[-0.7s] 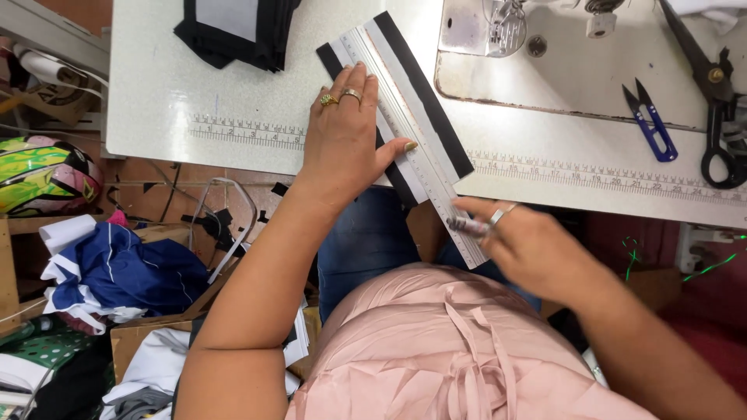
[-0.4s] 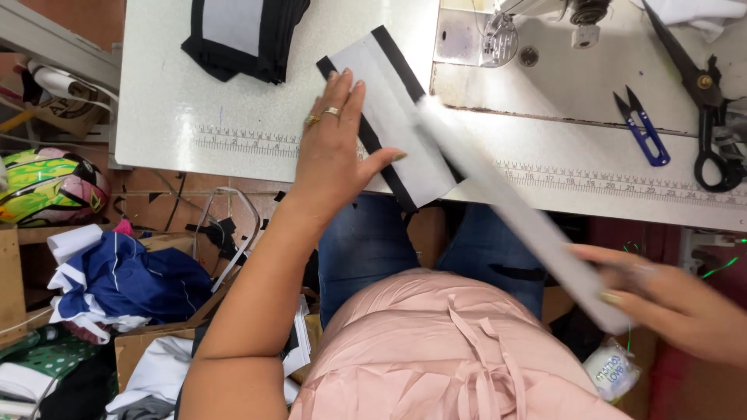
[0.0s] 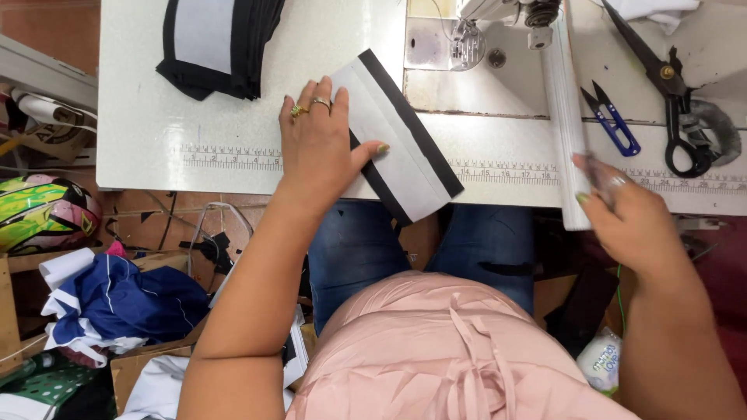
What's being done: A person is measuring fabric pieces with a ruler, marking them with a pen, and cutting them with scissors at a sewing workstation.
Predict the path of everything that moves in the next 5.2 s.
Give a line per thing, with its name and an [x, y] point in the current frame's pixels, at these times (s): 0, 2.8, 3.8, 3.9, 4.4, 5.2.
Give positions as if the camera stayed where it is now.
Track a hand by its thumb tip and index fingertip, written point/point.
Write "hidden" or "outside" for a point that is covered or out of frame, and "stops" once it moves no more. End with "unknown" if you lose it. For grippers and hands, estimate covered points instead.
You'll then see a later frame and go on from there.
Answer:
metal ruler: [565, 117] [574, 103] stops
clear pen: [598, 178] outside [641, 107] stops
black and white fabric piece: [385, 138] hidden hidden hidden hidden outside
black and white fabric piece: hidden outside [411, 157] [413, 156] [418, 154] [352, 139]
left hand: [383, 148]/[341, 90] outside [440, 223]/[440, 163] [429, 217]/[437, 163] [406, 201]/[383, 166] [364, 140]/[356, 139]
right hand: [590, 198]/[577, 167] outside [465, 204]/[467, 180] [450, 206]/[454, 179] [463, 199]/[454, 187] [696, 159]/[702, 105]

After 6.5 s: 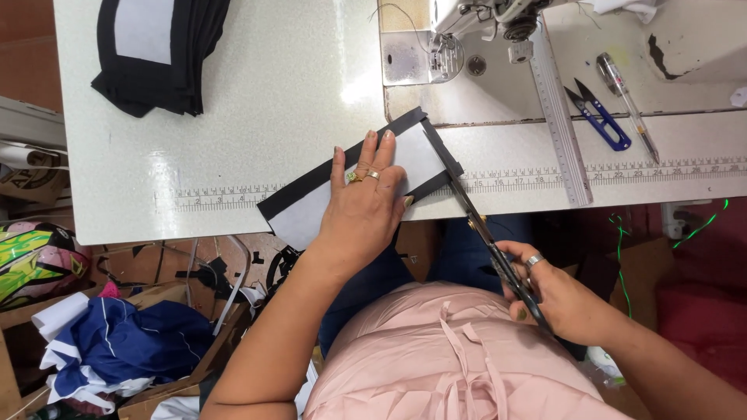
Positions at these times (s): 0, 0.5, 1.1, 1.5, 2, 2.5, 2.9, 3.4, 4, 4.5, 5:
large black scissors: [477, 224] [479, 226] [472, 213] [474, 213] [486, 219] [546, 260] [527, 244] [493, 222] [492, 228] [482, 214] [485, 207]
black and white fabric piece: [360, 182] [359, 182] [368, 188] [369, 188] [348, 184] [361, 148] [362, 173] [368, 183] [368, 181] [375, 188] [374, 184]
left hand: [400, 198]/[395, 183] [403, 198]/[395, 183] [421, 215]/[412, 195] [421, 217]/[413, 197] [398, 210]/[412, 170] [393, 186]/[388, 173] [375, 197]/[384, 171] [392, 205]/[395, 185] [393, 207]/[396, 186] [405, 220]/[407, 197] [400, 216]/[404, 191]
right hand: [507, 310]/[497, 248] [504, 313]/[499, 250] [482, 287]/[486, 242] [484, 288]/[487, 251] [516, 290]/[508, 253] [607, 352]/[569, 283] [582, 325]/[549, 268] [516, 303]/[509, 244] [511, 302]/[507, 264] [491, 287]/[496, 254] [498, 281]/[498, 248]

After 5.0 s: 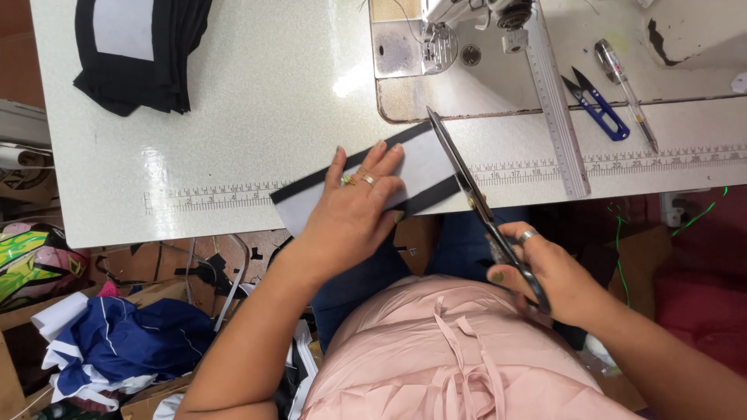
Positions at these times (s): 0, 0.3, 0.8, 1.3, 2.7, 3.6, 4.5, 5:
large black scissors: [480, 204] [655, 172] [669, 82] [662, 70] stops
black and white fabric piece: [366, 183] [310, 140] [313, 139] [398, 177] stops
left hand: [393, 215]/[397, 190] [370, 159]/[390, 128] [384, 218]/[350, 146] [402, 223]/[407, 191] [346, 185]/[364, 171] [342, 184]/[353, 156] [437, 258]/[404, 183] [398, 243]/[368, 180]
right hand: [494, 278]/[494, 245] [642, 253]/[668, 184] [680, 158]/[685, 110] [443, 219]/[441, 196] [454, 168]/[451, 167] [410, 225]/[395, 191] [407, 232]/[397, 193] [429, 226]/[418, 188]

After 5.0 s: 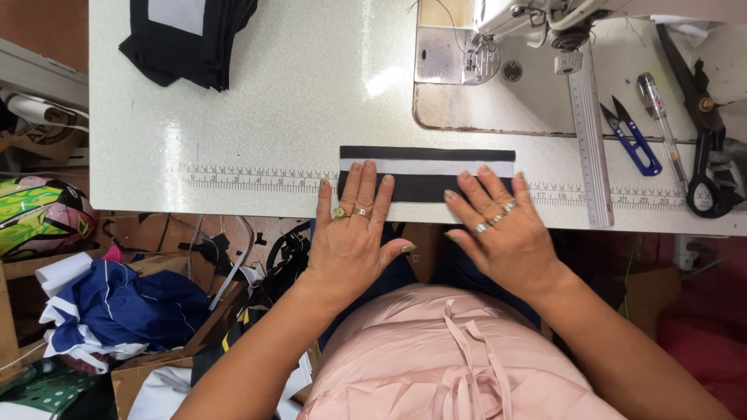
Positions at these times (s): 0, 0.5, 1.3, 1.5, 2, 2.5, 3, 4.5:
black and white fabric piece: [427, 174] [436, 174] [429, 195] [429, 196] [430, 189] [432, 188] [420, 190] [424, 191]
left hand: [415, 245]/[395, 179] [404, 193]/[409, 173] [393, 213]/[396, 197] [386, 213]/[386, 203] [376, 185]/[376, 181] [373, 187]/[385, 175] [370, 182]/[373, 161] [407, 245]/[393, 187]
right hand: [449, 232]/[444, 194] [469, 188]/[485, 174] [467, 211]/[469, 203] [478, 214]/[472, 209] [481, 183]/[481, 178] [483, 181]/[486, 174] [416, 237]/[411, 192] [423, 254]/[432, 195]

